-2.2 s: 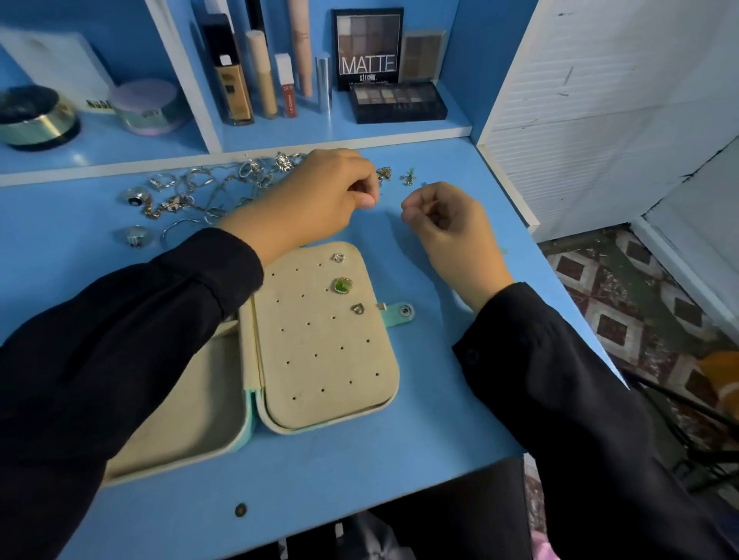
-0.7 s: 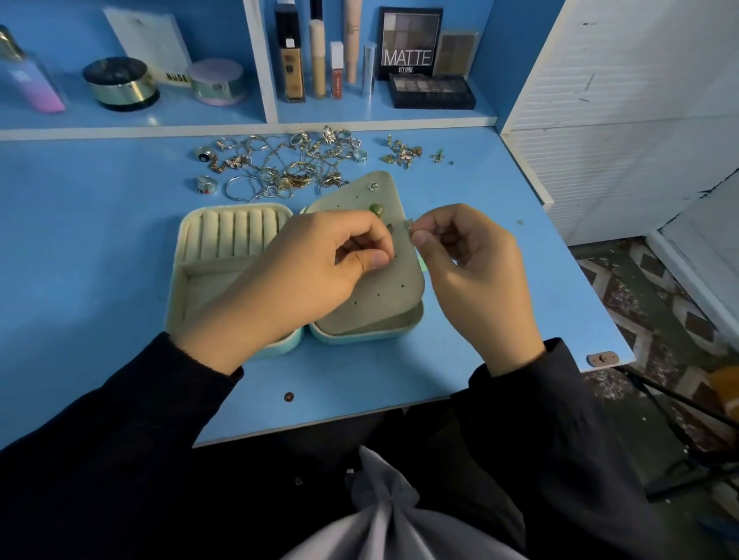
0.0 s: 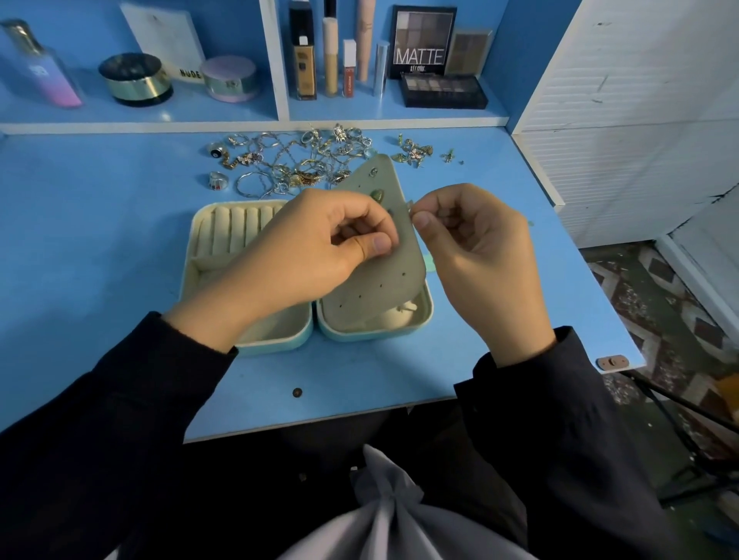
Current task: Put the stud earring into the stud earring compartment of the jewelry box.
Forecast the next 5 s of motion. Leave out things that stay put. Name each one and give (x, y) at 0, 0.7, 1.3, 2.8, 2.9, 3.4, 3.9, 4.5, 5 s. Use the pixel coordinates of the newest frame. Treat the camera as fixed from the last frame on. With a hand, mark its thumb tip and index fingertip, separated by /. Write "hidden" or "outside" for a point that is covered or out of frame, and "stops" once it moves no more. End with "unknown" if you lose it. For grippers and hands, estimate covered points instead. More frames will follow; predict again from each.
beige perforated earring panel of jewelry box: (375, 252) (374, 254) (348, 247) (331, 246) (331, 246) (333, 247) (332, 248) (336, 248) (338, 242)
left hand: (387, 244)/(400, 246) (384, 231)/(390, 229) (360, 207)/(356, 156) (332, 205)/(324, 167) (330, 205)/(323, 167) (331, 208)/(323, 169) (333, 207)/(326, 171) (336, 206)/(333, 171) (352, 201)/(346, 143)
right hand: (421, 218)/(414, 216) (415, 211)/(407, 209) (385, 197)/(374, 196) (340, 236)/(343, 231) (342, 235)/(342, 228) (339, 235)/(341, 229) (337, 234)/(331, 228) (340, 233)/(335, 226) (358, 195)/(347, 169)

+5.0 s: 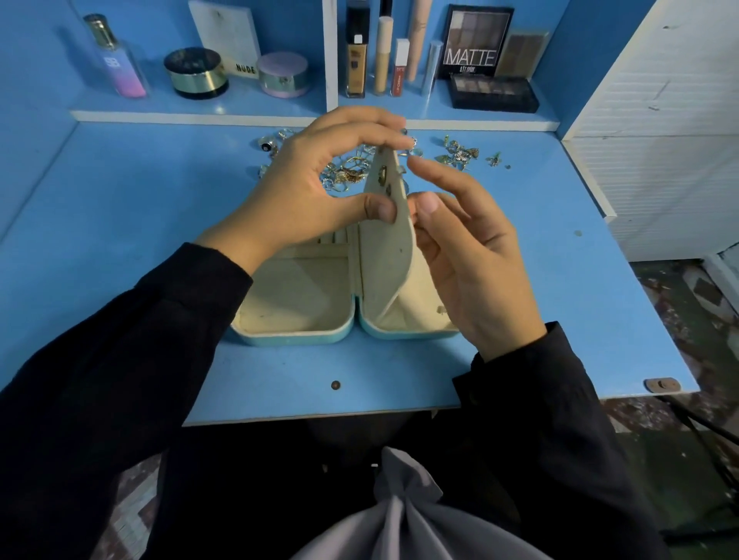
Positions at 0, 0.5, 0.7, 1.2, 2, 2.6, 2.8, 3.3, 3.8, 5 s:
beige perforated earring panel of jewelry box: (386, 240) (417, 249) (417, 260) (413, 271) stops
left hand: (406, 200)/(403, 142) (444, 223)/(451, 161) (446, 240)/(459, 182) (444, 251)/(459, 210) (448, 157)/(450, 154) (443, 158)/(448, 152) (446, 159)/(447, 154) (449, 147)/(450, 145) (446, 149)/(454, 142) (449, 143)/(455, 141)
right hand: (420, 195)/(406, 168) (464, 239)/(456, 218) (472, 260)/(463, 244) (464, 275)/(458, 260) (521, 171)/(516, 162) (520, 171)/(515, 172) (525, 168)/(520, 168) (530, 164)/(522, 162) (525, 170)/(514, 166) (511, 153)/(501, 150)

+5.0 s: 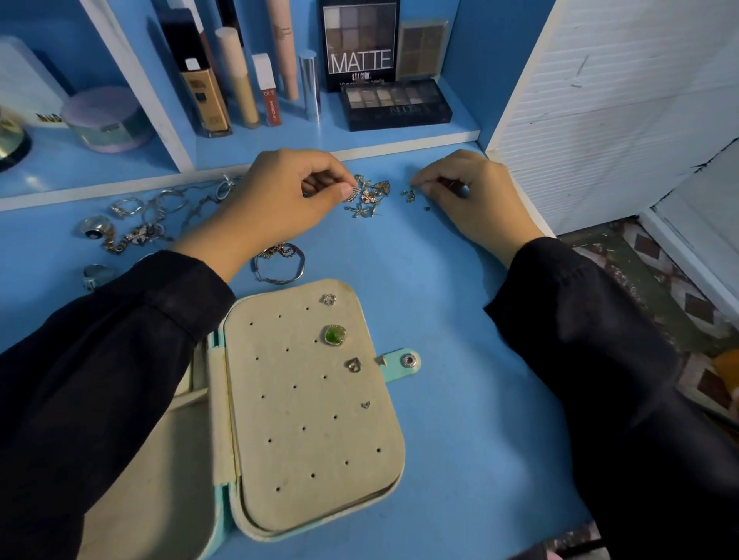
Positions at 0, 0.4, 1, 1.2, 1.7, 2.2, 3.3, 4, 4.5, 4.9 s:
beige perforated earring panel of jewelry box: (314, 402) (314, 402) (314, 402) (314, 402) (314, 402) (314, 402) (279, 404) (248, 438) (228, 425) (220, 426)
triangular silver stud earring: hidden hidden hidden hidden (353, 191) (336, 350) (333, 458) (294, 458) (260, 464) (247, 466)
left hand: (346, 187)/(355, 183) (350, 188)/(356, 182) (351, 192)/(357, 187) (346, 190)/(354, 189) (342, 185)/(350, 187) (328, 362)/(339, 367) (312, 491)/(326, 492) (261, 475)/(253, 408) (219, 477)/(219, 400) (206, 474)/(190, 409)
right hand: (428, 182)/(415, 179) (434, 183)/(416, 181) (434, 187)/(422, 187) (439, 179)/(429, 180) (420, 216)/(421, 209) (415, 355)/(413, 364) (369, 419)/(356, 433) (306, 448)/(299, 439) (272, 474)/(256, 461) (252, 538)/(257, 482)

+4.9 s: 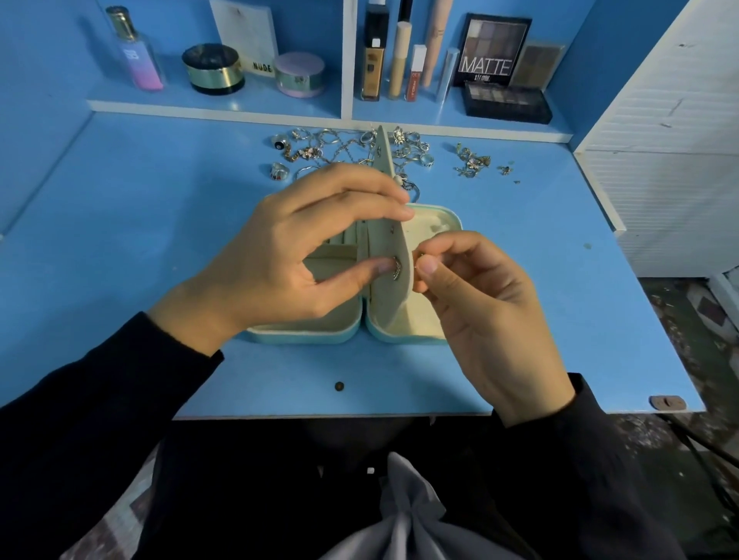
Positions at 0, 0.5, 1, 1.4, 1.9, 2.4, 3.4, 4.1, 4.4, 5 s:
beige perforated earring panel of jewelry box: (390, 238) (386, 240) (387, 239) (387, 240) (388, 239) (388, 239) (428, 255) (424, 275) stops
triangular silver stud earring: (397, 269) (393, 268) (393, 269) (392, 269) (394, 269) (394, 268) (463, 296) stops
left hand: (391, 248)/(397, 204) (385, 249)/(392, 204) (386, 249)/(390, 206) (385, 247)/(388, 206) (387, 249)/(391, 206) (390, 245)/(393, 202) (445, 245)/(456, 171) (441, 258)/(460, 209) (465, 184)/(466, 180) (464, 168)/(470, 164)
right hand: (427, 267)/(422, 255) (420, 279)/(415, 267) (416, 280)/(416, 269) (406, 276)/(401, 268) (408, 276)/(409, 268) (404, 272)/(405, 257) (486, 260)/(473, 230) (476, 294)/(472, 276) (521, 228)/(510, 221) (523, 179)/(516, 177)

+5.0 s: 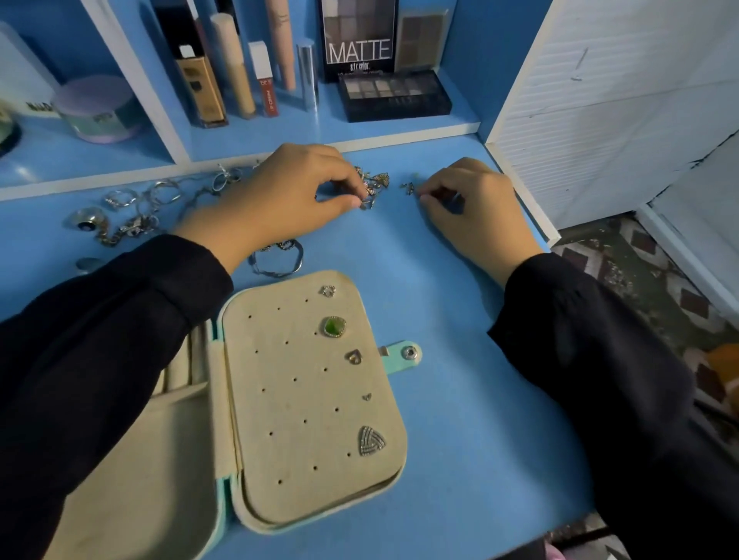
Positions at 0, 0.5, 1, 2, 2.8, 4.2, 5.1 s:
beige perforated earring panel of jewelry box: (312, 395) (312, 395) (312, 395) (312, 395) (312, 395) (302, 405) (291, 405)
small slender silver stud earring: hidden hidden hidden (364, 205) (324, 221) (295, 291) (280, 281)
left hand: (356, 200)/(363, 192) (361, 209)/(364, 195) (357, 212)/(364, 197) (357, 193)/(372, 195) (317, 220)/(323, 212) (288, 287)/(296, 275) (276, 281)/(275, 261)
right hand: (432, 197)/(424, 195) (425, 192)/(414, 185) (421, 199)/(411, 195) (436, 186)/(426, 188) (379, 239)/(376, 242) (343, 246)/(340, 250) (329, 235)/(323, 235)

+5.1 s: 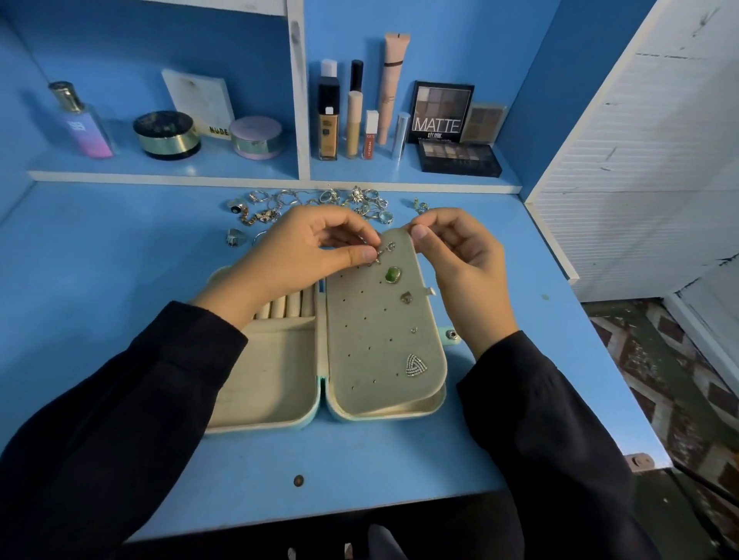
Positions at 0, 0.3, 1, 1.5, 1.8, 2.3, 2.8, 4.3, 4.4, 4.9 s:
beige perforated earring panel of jewelry box: (383, 326) (364, 313) (343, 310) (344, 310) (345, 309) (346, 309) (346, 308) (380, 320) (384, 326) (384, 341)
small slender silver stud earring: (378, 256) (351, 246) (330, 246) (330, 245) (331, 245) (331, 246) (331, 246) (370, 254) (378, 259) (386, 280)
left hand: (373, 257)/(379, 242) (349, 249)/(349, 228) (329, 244)/(326, 225) (328, 246)/(329, 226) (330, 247)/(324, 226) (329, 246)/(325, 226) (327, 247)/(326, 225) (368, 253)/(380, 221) (375, 257)/(391, 227) (390, 278)/(401, 263)
right hand: (416, 231)/(413, 230) (379, 220)/(377, 217) (348, 247)/(346, 241) (344, 251)/(348, 241) (345, 250)/(344, 246) (342, 251)/(344, 245) (339, 250)/(339, 244) (402, 247)/(395, 233) (415, 256)/(408, 244) (424, 293)/(416, 279)

